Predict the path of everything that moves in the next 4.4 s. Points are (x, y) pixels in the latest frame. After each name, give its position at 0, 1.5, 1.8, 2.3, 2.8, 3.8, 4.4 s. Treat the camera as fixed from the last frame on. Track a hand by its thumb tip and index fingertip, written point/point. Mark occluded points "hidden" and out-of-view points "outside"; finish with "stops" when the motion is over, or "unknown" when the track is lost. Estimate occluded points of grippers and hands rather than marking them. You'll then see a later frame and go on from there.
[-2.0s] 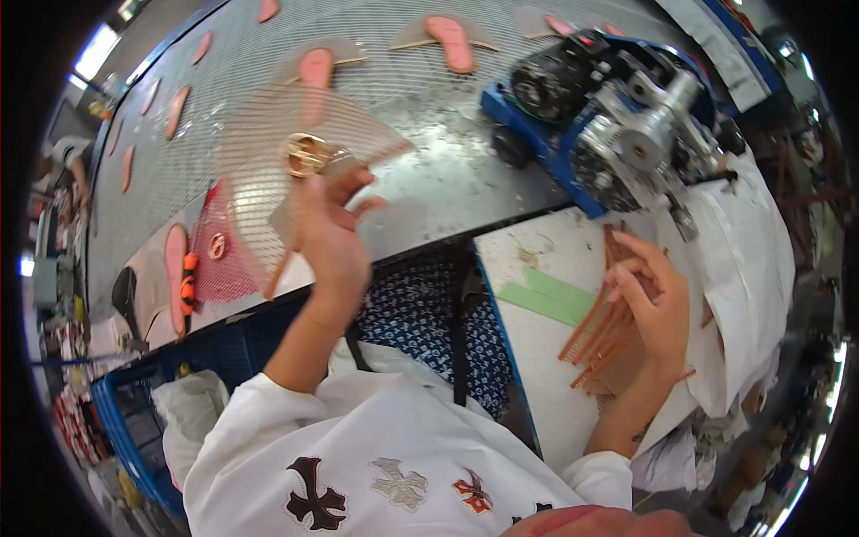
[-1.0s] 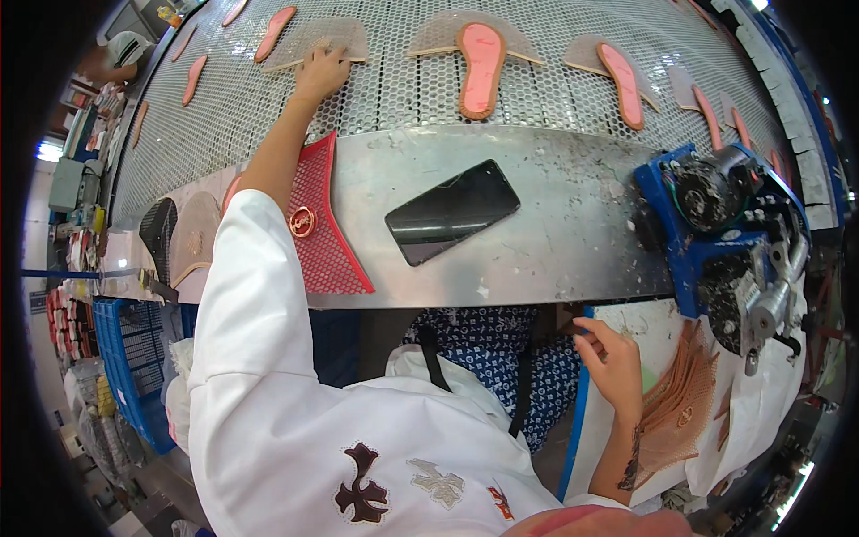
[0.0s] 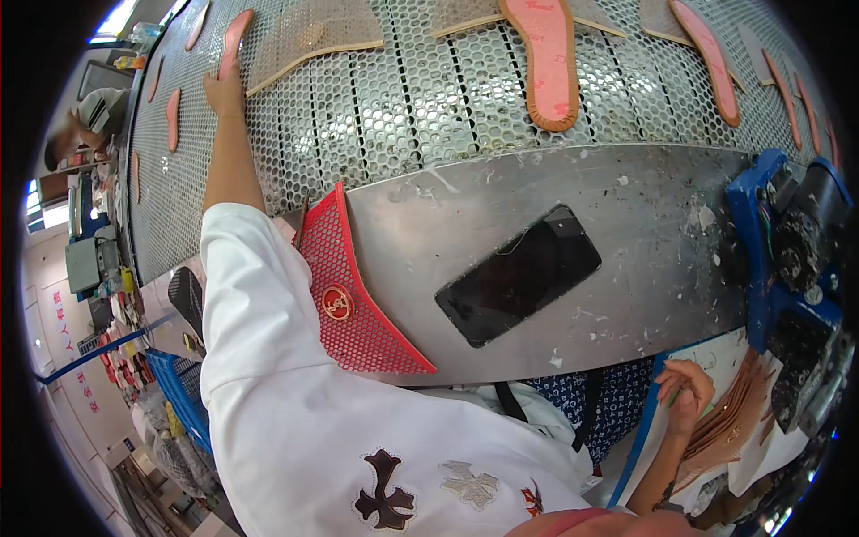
pink insole with tan edge: (234, 43) (536, 66) stops
tan mesh shoe upper with gold emblem: hidden (763, 436) (759, 429) (763, 435) (762, 476) (779, 436) (777, 421)
left hand: (240, 59)/(204, 73) (739, 201)/(723, 192) (792, 393)/(788, 386) (738, 447)/(739, 441) (773, 488)/(759, 486) (789, 423)/(784, 420) (761, 446)/(754, 460)
right hand: (688, 395)/(668, 362) (770, 432)/(783, 429) (765, 434)/(774, 434) (763, 464)/(759, 471) (764, 497)/(758, 506) (789, 451)/(789, 460) (780, 467)/(783, 461)

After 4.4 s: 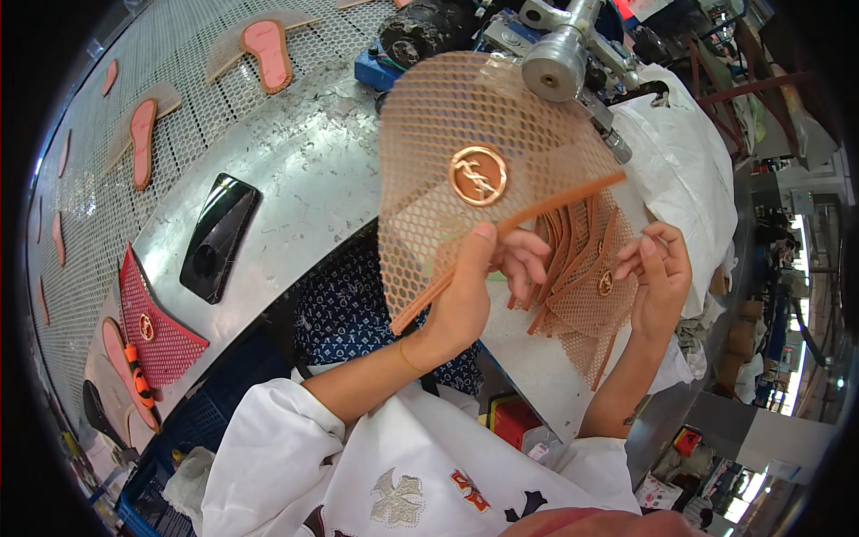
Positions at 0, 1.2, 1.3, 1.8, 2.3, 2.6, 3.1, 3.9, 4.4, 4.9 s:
tan mesh shoe upper with gold emblem: (479, 179) (401, 219) (328, 179) (68, 211) (81, 213) (89, 186) (99, 167) stops
pink insole with tan edge: (59, 238) (59, 238) (59, 238) (59, 238) (59, 238) (59, 238) (59, 205) (63, 191) (90, 182) (110, 187)
left hand: (484, 222)/(542, 256) (378, 257)/(397, 221) (299, 231)/(308, 194) (71, 238)/(56, 215) (93, 223)/(85, 211) (94, 189)/(89, 181) (62, 220)/(55, 248) (69, 220)/(60, 229) (99, 202)/(82, 184) (280, 191)/(268, 143)
right hand: (644, 238)/(643, 230) (558, 276)/(487, 213) (521, 275)/(473, 225) (383, 339)/(367, 280) (279, 298)/(259, 260) (234, 253)/(227, 236) (228, 222)/(233, 212) (229, 249)/(228, 238) (290, 270)/(278, 248) (612, 240)/(632, 223)

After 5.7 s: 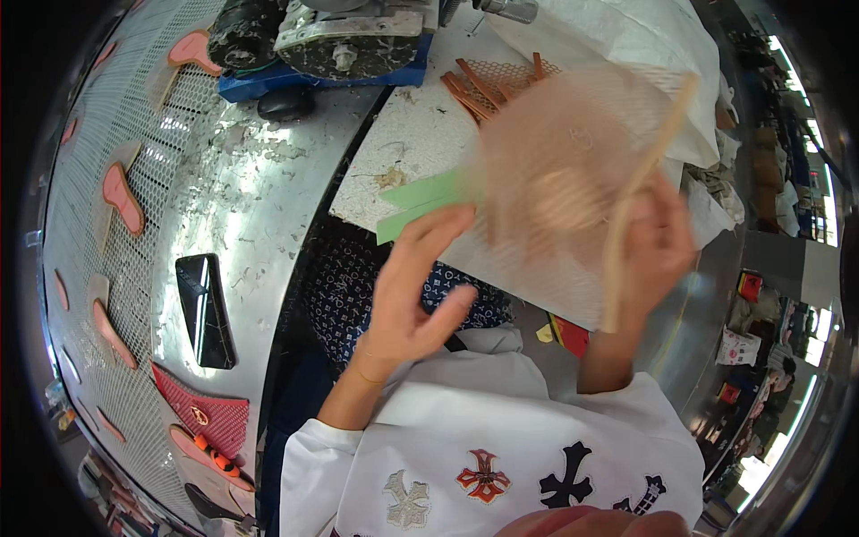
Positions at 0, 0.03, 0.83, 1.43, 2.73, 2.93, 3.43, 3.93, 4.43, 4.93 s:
tan mesh shoe upper with gold emblem: (574, 195) (545, 200) (528, 188) (381, 160) (143, 430) (128, 521) (98, 411) (93, 346) stops
bundle of tan mesh shoe uppers: hidden hidden hidden hidden hidden hidden hidden hidden (624, 18) (625, 64)
white woven sack: (644, 54) (644, 54) (644, 54) (644, 54) (644, 54) (644, 54) (644, 54) (644, 54) (646, 54) (655, 29)
left hand: (459, 284)/(456, 215) (472, 288)/(459, 205) (466, 173)/(497, 213) (268, 187)/(351, 184) (151, 458)/(141, 415) unknown
right hand: (635, 197)/(645, 164) (596, 210)/(605, 173) (615, 207)/(594, 181) (474, 112)/(448, 121) (516, 291)/(502, 291) (386, 356)/(384, 348) (322, 334)/(321, 329) (648, 146)/(644, 129) (670, 43)/(670, 28) (660, 29)/(655, 11)

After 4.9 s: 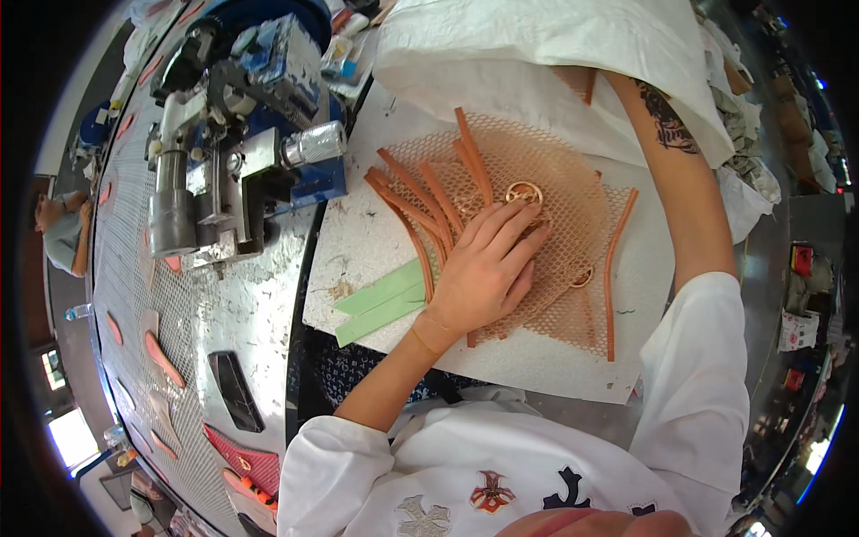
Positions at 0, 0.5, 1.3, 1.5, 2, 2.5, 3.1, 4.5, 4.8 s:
stack of tan mesh shoe uppers: (510, 231) (510, 231) (510, 231) (510, 231) (510, 231) (537, 240) (514, 249) (442, 254) (438, 250)
bundle of tan mesh shoe uppers: (574, 83) (544, 106) (362, 266) (377, 214) (297, 262) stops
small bunch of tan mesh shoe uppers: hidden hidden hidden hidden hidden hidden hidden (566, 94) (607, 69)
left hand: (529, 265)/(545, 230) (513, 274)/(529, 244) (487, 300)/(499, 278) (490, 305)/(501, 285) (386, 299)/(360, 263) (453, 272)/(450, 234) (430, 337)/(438, 286) (408, 321)/(405, 294) (405, 322)/(403, 295)
right hand: (603, 18)/outside (581, 23)/outside (592, 230)/(542, 170) (584, 148)/(531, 107) (623, 231)/(640, 219) (550, 272)/(563, 241) (561, 332)/(584, 260) (600, 129)/(598, 108) (673, 107)/(680, 86)

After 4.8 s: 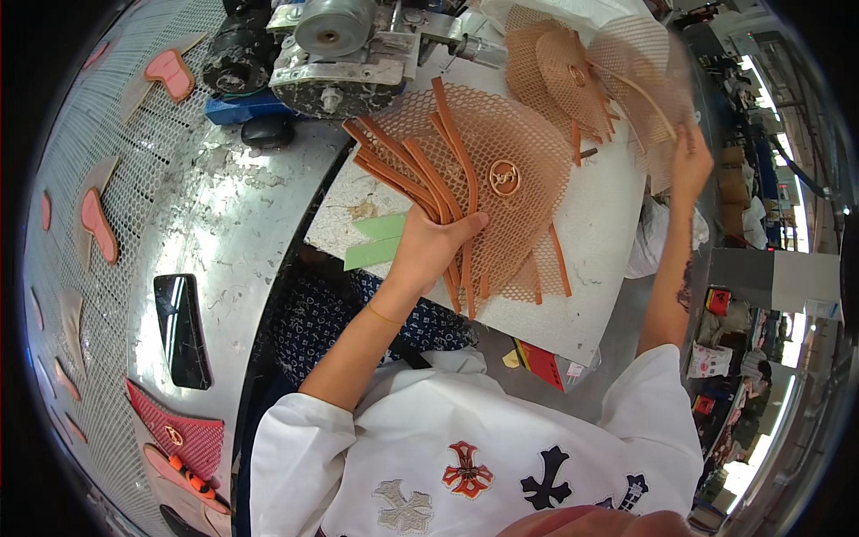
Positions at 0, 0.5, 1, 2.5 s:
stack of tan mesh shoe uppers: (472, 185) (435, 184) (428, 234) (216, 398)
small bunch of tan mesh shoe uppers: (644, 94) (490, 228) (492, 301) (278, 442)
left hand: (484, 220)/(477, 198) (464, 225)/(469, 204) (465, 320)/(472, 281) (255, 468)/(250, 431)
right hand: (680, 128)/(686, 119) (519, 303)/(509, 275) (535, 310)/(595, 207) (280, 419)/(248, 360)

